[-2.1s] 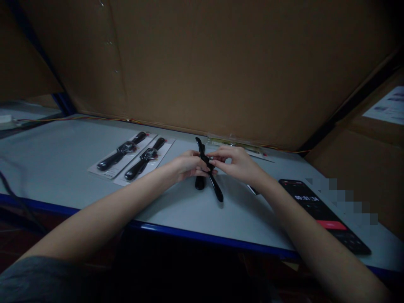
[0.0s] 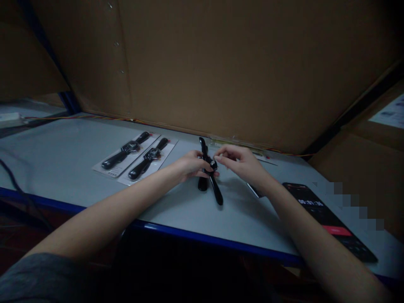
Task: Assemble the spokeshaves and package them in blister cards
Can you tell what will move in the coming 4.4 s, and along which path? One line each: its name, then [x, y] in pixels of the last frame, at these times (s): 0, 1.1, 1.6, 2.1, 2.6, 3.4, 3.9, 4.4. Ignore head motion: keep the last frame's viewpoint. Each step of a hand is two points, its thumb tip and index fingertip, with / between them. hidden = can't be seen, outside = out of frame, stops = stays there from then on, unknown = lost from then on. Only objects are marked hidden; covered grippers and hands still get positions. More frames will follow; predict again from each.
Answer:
right hand: [216, 159]/[215, 161] [218, 165]/[211, 166] [221, 166]/[213, 168] [222, 164]/[214, 161] [216, 165]/[211, 166] [214, 159]/[216, 164] [213, 161]/[218, 171] [214, 166]/[220, 173]

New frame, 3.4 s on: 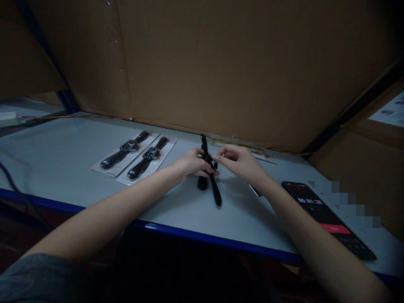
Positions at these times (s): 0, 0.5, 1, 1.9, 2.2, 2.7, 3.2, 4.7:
right hand: [214, 158]/[216, 164] [213, 160]/[218, 170] [213, 165]/[220, 172] [213, 164]/[214, 161] [217, 161]/[221, 172] [215, 166]/[217, 165] [218, 158]/[220, 162] [220, 167]/[212, 162]

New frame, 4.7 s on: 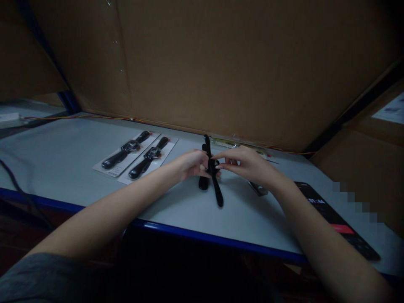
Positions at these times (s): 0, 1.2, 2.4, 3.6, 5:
black spokeshave: [213, 168] [223, 155] [214, 163] [213, 163] [206, 165]
clear plastic blister: [235, 142] [235, 142] [235, 142] [235, 142] [227, 125]
small silver thumb screw: [216, 162] [228, 151] [217, 160] [217, 157] [211, 161]
left hand: [210, 169]/[218, 160] [221, 153]/[221, 140] [223, 174]/[220, 154] [221, 170]/[215, 153] [203, 141]/[208, 151]
right hand: [221, 167]/[213, 161] [232, 156]/[225, 147] [220, 164]/[215, 158] [220, 162]/[217, 155] [234, 123]/[235, 123]

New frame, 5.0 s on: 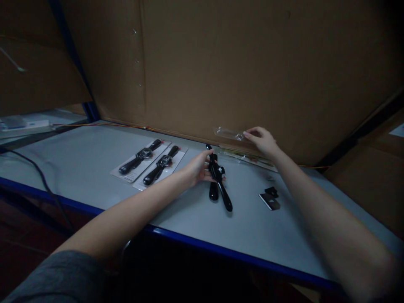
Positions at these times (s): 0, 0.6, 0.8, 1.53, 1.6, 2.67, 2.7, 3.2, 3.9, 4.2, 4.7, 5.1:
black spokeshave: [217, 174] [226, 181] [228, 177] [222, 151] [223, 151] [211, 167] [211, 167] [213, 173] [214, 185] [211, 190] [213, 194] [212, 196]
clear plastic blister: [237, 136] [226, 184] [228, 184] [222, 145] [221, 146] [211, 173] [211, 173] [212, 179] [213, 191] [210, 196] [212, 199] [211, 202]
yellow backing card: [246, 157] [246, 157] [246, 157] [246, 157] [246, 157] [246, 157] [246, 157] [249, 156] hidden hidden [320, 164] [318, 166]
small silver thumb screw: [222, 171] [233, 178] hidden hidden hidden hidden hidden hidden hidden hidden hidden hidden
left hand: [214, 152]/[219, 161] [231, 160]/[234, 169] [232, 173]/[232, 168] [227, 161]/[222, 144] [226, 161]/[222, 145] [216, 164]/[215, 158] [216, 164]/[215, 159] [218, 171]/[218, 165] [223, 181]/[225, 174] [223, 185]/[227, 173] [222, 196]/[235, 184] [219, 199]/[233, 188]
right hand: [245, 134]/[245, 134] [237, 180]/[227, 171] [238, 175]/[227, 165] [225, 174]/[230, 170] [225, 172]/[231, 169] unknown

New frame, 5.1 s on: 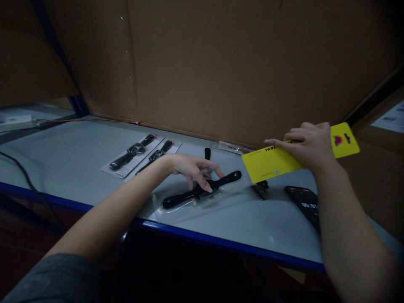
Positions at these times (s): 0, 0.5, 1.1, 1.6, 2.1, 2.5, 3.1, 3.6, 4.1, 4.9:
black spokeshave: [204, 189] [200, 192] [206, 189] [205, 191] [205, 192] [207, 191] [201, 195] [177, 207] hidden hidden
clear plastic blister: [203, 194] [197, 198] [205, 194] [204, 196] [204, 197] [205, 196] [199, 201] [175, 215] [163, 218] [210, 198]
yellow backing card: [299, 153] [250, 168] [307, 152] [303, 155] [289, 156] [280, 159] [246, 169] [216, 174] [202, 184] [203, 148]
left hand: [210, 192]/[225, 181] [218, 188]/[227, 181] [213, 190]/[227, 179] [212, 192]/[226, 182] [212, 195]/[226, 184] [214, 192]/[228, 181] [221, 183]/[228, 178] [223, 175]/[223, 175] [223, 174]/[222, 171] [210, 132]/[205, 131]
right hand: [273, 140]/[284, 150] [229, 150]/[237, 156] [280, 133]/[293, 143] [275, 137]/[289, 147] [263, 138]/[278, 149] [262, 137]/[277, 151] [241, 135]/[242, 140] [240, 138]/[241, 148] [225, 148]/[227, 149] [211, 162]/[204, 168]

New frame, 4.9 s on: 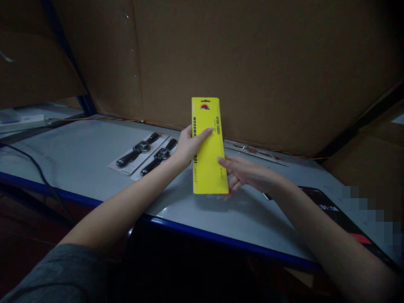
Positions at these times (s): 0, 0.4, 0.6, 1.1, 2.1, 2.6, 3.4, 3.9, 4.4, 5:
black spokeshave: hidden hidden hidden hidden [151, 141] [146, 148] stops
black spokeshave body: [212, 150] [212, 150] [212, 150] [212, 150] [212, 150] [212, 150] [212, 150] [214, 165] [216, 165] [208, 154]
clear plastic blister: [215, 196] [200, 188] [200, 189] [192, 165] [160, 130] [141, 154] [140, 150] stops
yellow backing card: [208, 146] [198, 138] [198, 138] [200, 137] [155, 137] [138, 157] [137, 153] stops
flat steel blade: [268, 191] [268, 191] [268, 191] [268, 191] [268, 191] [268, 191] [268, 191] [268, 191] [268, 191] [266, 200]
left hand: [215, 129]/[210, 129] [203, 118]/[199, 121] [202, 117]/[200, 121] [206, 122]/[199, 117] [158, 140]/[151, 134] [163, 141]/[154, 138] [204, 143]/[201, 140] [219, 161]/[209, 158] [221, 165]/[205, 162] [213, 153]/[212, 155]
right hand: [217, 160]/[209, 166] [201, 176]/[199, 181] [199, 177]/[199, 182] [203, 178]/[205, 178] [228, 147]/[227, 153] [233, 143]/[231, 149] [243, 156]/[246, 141] [234, 155]/[239, 142] [265, 181]/[267, 176] [257, 198]/[262, 192]

